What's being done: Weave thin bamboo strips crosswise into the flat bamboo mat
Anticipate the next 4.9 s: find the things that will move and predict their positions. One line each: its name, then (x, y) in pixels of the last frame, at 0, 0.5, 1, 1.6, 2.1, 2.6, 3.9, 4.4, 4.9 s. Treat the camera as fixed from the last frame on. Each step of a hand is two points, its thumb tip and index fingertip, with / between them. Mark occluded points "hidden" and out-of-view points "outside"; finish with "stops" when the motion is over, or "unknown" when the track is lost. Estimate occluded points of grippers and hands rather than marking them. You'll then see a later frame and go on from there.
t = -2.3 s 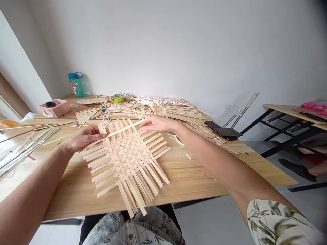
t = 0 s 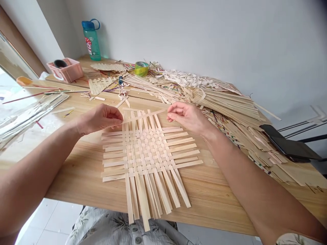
woven bamboo mat: (147, 152) (146, 152) (146, 151) (136, 155) (146, 159) (147, 162) (164, 158) (165, 152) (167, 147)
thin bamboo strip: (137, 118) (133, 120) (115, 107) (110, 110) (113, 109) (131, 119) hidden (142, 104) (141, 101)
left hand: (123, 123)/(121, 124) (122, 126)/(121, 126) (118, 113)/(116, 113) (112, 110)/(111, 111) (113, 112)/(111, 113) (115, 120)/(112, 122) unknown
right hand: (166, 117)/(169, 115) (162, 132)/(163, 133) (169, 140)/(186, 144) (142, 138)/(137, 121) (154, 132)/(163, 127) (154, 127)/(155, 120) (171, 129)/(165, 126) unknown

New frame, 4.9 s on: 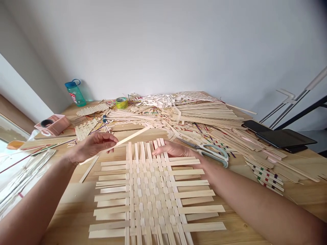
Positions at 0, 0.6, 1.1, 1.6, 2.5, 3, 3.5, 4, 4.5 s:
woven bamboo mat: (152, 193) (150, 196) (147, 196) (142, 196) (143, 205) (145, 193) (145, 195) (147, 201) (147, 204)
thin bamboo strip: (122, 142) (123, 150) (96, 155) (99, 153) (126, 154) (111, 148) (114, 150) (119, 153) (118, 153)
left hand: (116, 144)/(117, 148) (115, 148)/(113, 152) (128, 154)/(128, 157) (129, 152)/(131, 156) (121, 154)/(123, 159) (104, 148)/(109, 150) (110, 151)/(115, 150) (119, 155)/(120, 155) (118, 154)/(122, 153)
right hand: (152, 154)/(149, 152) (151, 153)/(145, 155) (144, 154)/(141, 151) (145, 151)/(140, 146) (151, 163)/(148, 161) (153, 156)/(152, 157) (152, 158)/(151, 159) (152, 142)/(140, 140) (126, 155)/(127, 154)

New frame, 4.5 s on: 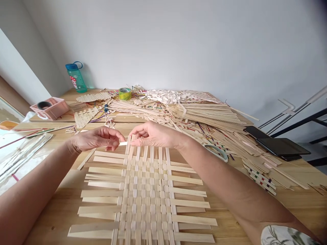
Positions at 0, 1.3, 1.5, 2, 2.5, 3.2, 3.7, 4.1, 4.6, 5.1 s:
thin bamboo strip: (121, 144) (120, 144) (121, 146) (122, 146) (124, 146) (124, 146) (124, 146) (124, 147) (125, 148) (126, 148)
left hand: (121, 145)/(125, 144) (117, 146)/(122, 145) (118, 146)/(121, 147) (116, 147)/(120, 149) (119, 148)/(121, 149) (121, 146)/(123, 146) (121, 146)/(122, 146) (121, 148)/(123, 147) (123, 149)/(121, 150) (126, 149)/(123, 149)
right hand: (130, 146)/(130, 146) (132, 142)/(127, 141) (132, 142)/(129, 137) (133, 144)/(134, 142) (134, 143)/(133, 140) (139, 143)/(138, 141) (140, 145)/(137, 145) (139, 147)/(136, 147) (138, 145)/(136, 140) (139, 145)/(137, 139)

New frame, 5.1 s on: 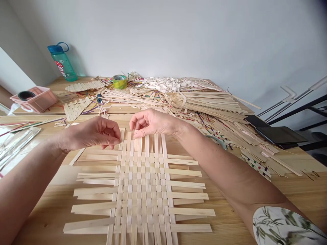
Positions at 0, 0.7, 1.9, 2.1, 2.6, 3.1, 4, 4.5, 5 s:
thin bamboo strip: (121, 142) (117, 140) (113, 139) stops
left hand: (120, 143)/(117, 143) (113, 139)/(116, 140) (110, 139)/(112, 140) (109, 139)/(111, 140) (110, 138)/(111, 140) (107, 139)/(108, 142) (108, 139)/(111, 140) stops
right hand: (134, 138)/(132, 131) (135, 137)/(132, 131) (138, 138)/(135, 138) (137, 136)/(134, 136) (139, 137)/(133, 134) (138, 137)/(135, 134) (136, 135)/(131, 135) (135, 139)/(130, 139) (133, 138)/(132, 140)

